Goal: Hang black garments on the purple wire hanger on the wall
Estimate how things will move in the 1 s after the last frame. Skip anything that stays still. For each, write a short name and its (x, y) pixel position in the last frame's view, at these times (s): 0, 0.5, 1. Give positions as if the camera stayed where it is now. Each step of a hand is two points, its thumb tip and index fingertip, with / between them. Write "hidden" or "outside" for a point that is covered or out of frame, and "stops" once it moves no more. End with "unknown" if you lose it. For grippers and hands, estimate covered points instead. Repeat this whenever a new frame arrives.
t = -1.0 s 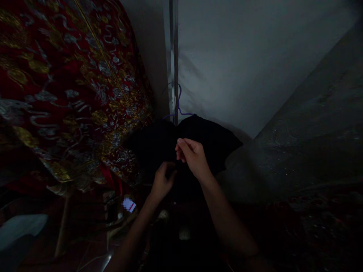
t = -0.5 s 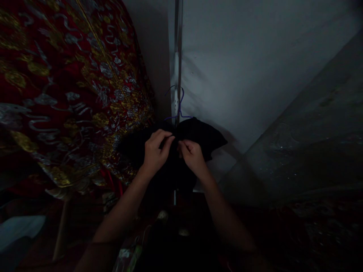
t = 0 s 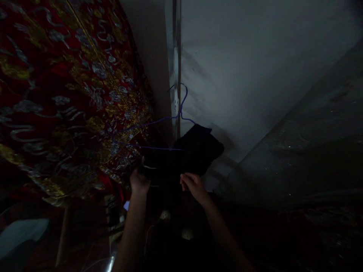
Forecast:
black short-sleeved garment: (179, 168) (179, 218) (174, 247)
right hand: (180, 174)/(181, 184) (196, 131)/(198, 122) (192, 92)/(193, 106)

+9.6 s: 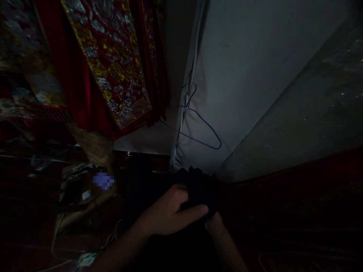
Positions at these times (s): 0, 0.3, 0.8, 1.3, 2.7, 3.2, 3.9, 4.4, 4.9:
black short-sleeved garment: (184, 215) (172, 201) (177, 196) (168, 189) (177, 182) (187, 168) (183, 165) (185, 157) (169, 178)
purple wire hanger: (188, 123) (188, 123) (188, 123) (188, 123) (193, 117) (192, 110) (191, 109) (203, 99) (176, 134)
left hand: (205, 209)/(207, 217) (208, 223)/(192, 231) (182, 152)/(197, 155) (145, 168)/(143, 167) (165, 114)/(172, 111) (163, 110)/(165, 109) (168, 102)/(170, 108) (178, 112)/(178, 101) (181, 139)/(183, 138)
right hand: (210, 190)/(189, 189) (186, 176)/(185, 180) (185, 178)/(176, 171) (201, 149)/(195, 147) (204, 143)/(201, 131) unknown

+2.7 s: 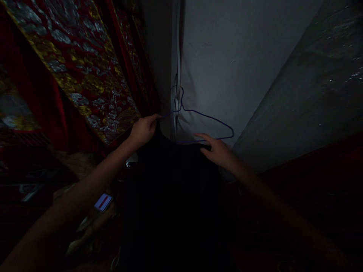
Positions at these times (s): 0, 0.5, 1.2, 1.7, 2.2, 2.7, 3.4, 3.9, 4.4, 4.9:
black short-sleeved garment: (177, 196) (186, 178) (181, 175) (182, 167) (165, 197) (168, 178) (168, 184) (173, 187) stops
purple wire hanger: (184, 122) (182, 114) (181, 114) (192, 102) (165, 146) (175, 116) (175, 124) (176, 128) stops
left hand: (156, 122)/(162, 118) (153, 118)/(155, 117) (156, 109)/(160, 115) (168, 119)/(166, 108) (174, 150)/(176, 147) (174, 109)/(172, 115) (174, 118)/(172, 122) (168, 183)/(171, 182) (177, 189)/(178, 186) (175, 193)/(177, 186)

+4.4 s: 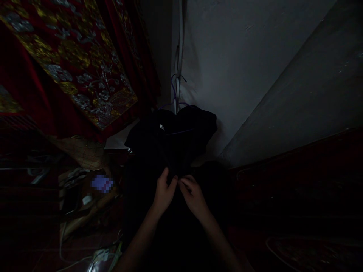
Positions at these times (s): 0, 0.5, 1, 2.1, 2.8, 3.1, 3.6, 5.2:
black short-sleeved garment: (173, 170) (171, 172) (171, 171) (170, 164) (166, 158) (175, 166) (179, 173) (168, 182)
left hand: (176, 175)/(177, 172) (174, 179)/(176, 173) (173, 180)/(173, 174) (174, 154)/(174, 145) (132, 144)/(136, 147) (157, 148)/(159, 151) (179, 155)/(182, 154) (148, 131)/(148, 132)
right hand: (180, 182)/(177, 187) (181, 178)/(181, 176) (177, 178)/(175, 182) (178, 118)/(177, 128) (174, 154)/(174, 160) (178, 156)/(176, 164) (172, 161)/(178, 153) (188, 134)/(190, 139)

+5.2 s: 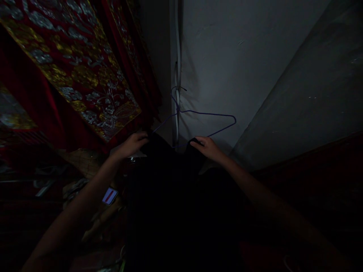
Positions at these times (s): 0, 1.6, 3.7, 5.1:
black short-sleeved garment: (172, 193) (180, 172) (182, 158) (182, 154)
purple wire hanger: (179, 125) (177, 114) (189, 98) (185, 86)
left hand: (151, 141)/(150, 142) (161, 114)/(163, 118) (143, 122)/(142, 119) (149, 126)/(146, 123)
right hand: (190, 142)/(192, 147) (220, 115)/(212, 116) (221, 107)/(218, 110) (222, 99)/(220, 102)

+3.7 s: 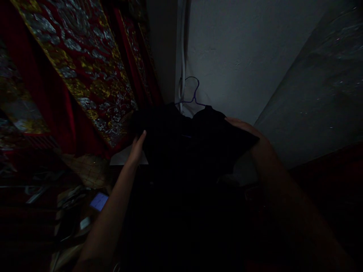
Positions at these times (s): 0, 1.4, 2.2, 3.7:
purple wire hanger: (193, 110) (190, 100) (184, 112) (184, 112)
left hand: (148, 130)/(146, 127) (155, 134)/(151, 131) (156, 162)/(161, 162) (183, 185)/(184, 186)
right hand: (221, 119)/(219, 122) (222, 112)/(221, 114) (210, 156)/(206, 156) (181, 182)/(181, 192)

